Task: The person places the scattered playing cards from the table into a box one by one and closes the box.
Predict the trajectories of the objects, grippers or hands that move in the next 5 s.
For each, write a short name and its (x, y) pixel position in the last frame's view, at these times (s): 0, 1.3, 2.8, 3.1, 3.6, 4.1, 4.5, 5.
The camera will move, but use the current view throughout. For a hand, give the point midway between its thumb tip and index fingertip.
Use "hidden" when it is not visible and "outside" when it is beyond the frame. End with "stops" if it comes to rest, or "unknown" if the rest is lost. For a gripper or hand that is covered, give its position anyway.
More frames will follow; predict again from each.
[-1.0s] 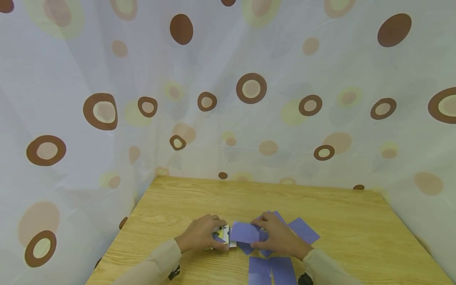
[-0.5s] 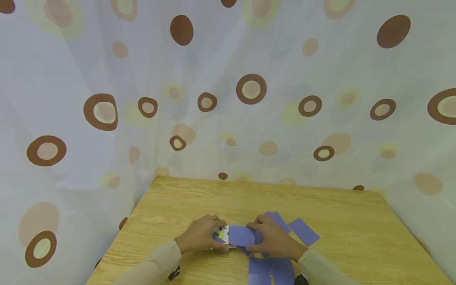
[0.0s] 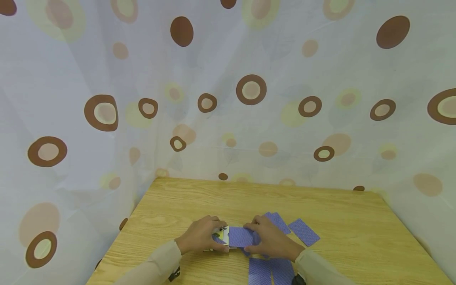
right hand: (248, 234) (237, 234) (276, 232) (289, 232) (304, 233) (309, 232) stops

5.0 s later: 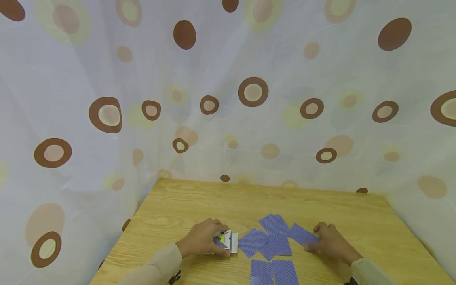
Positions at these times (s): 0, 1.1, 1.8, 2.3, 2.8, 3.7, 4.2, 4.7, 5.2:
blue-backed playing card: (304, 236) (304, 235) (306, 233) (306, 229) (301, 230) (291, 230) (286, 229) (281, 230) (275, 229)
right hand: (310, 235) (309, 236) (312, 233) (312, 230) (307, 230) (298, 230) (294, 229) (288, 229) (282, 228)

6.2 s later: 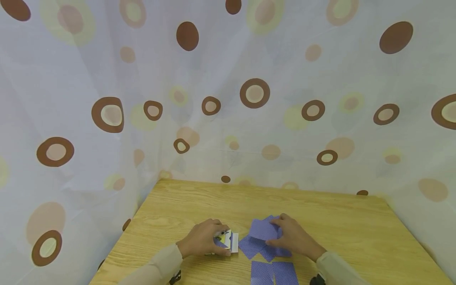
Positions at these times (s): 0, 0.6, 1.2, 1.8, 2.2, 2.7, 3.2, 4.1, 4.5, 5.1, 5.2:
blue-backed playing card: (264, 230) (258, 231) (252, 232) (247, 236) (245, 239) (243, 241) (240, 241) (235, 241) (234, 241) (233, 241) hidden
right hand: (271, 230) (266, 230) (261, 231) (255, 234) (252, 237) (249, 239) (244, 236) (242, 241) (239, 242) stops

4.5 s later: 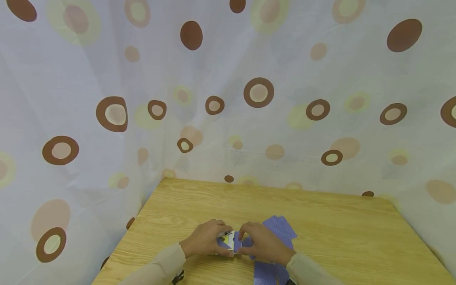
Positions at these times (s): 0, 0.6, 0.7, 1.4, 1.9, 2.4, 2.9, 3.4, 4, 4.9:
blue-backed playing card: (284, 249) (284, 249) (284, 249) (284, 249) (284, 249) (284, 243) (285, 242) (291, 232) stops
right hand: (242, 242) (241, 241) (242, 239) (275, 228) (283, 233) (287, 238) (292, 240) (297, 231) (297, 234) (299, 230)

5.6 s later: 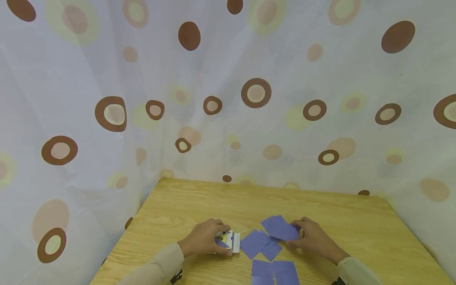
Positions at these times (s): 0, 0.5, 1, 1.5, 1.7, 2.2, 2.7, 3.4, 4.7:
blue-backed playing card: (284, 231) (281, 231) (279, 231) (276, 232) (275, 232) (270, 232) (265, 233) (259, 233) (250, 235)
right hand: (290, 231) (288, 231) (286, 231) (282, 231) (281, 231) (277, 231) (272, 231) (267, 231) (258, 233)

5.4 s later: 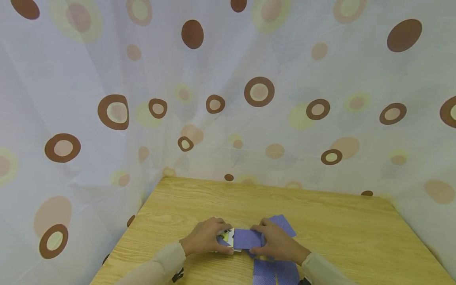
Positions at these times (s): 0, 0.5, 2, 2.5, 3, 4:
blue-backed playing card: (247, 239) (245, 239) (236, 239) hidden hidden hidden
right hand: (254, 236) (248, 236) (240, 242) (241, 238) (265, 225) (284, 224)

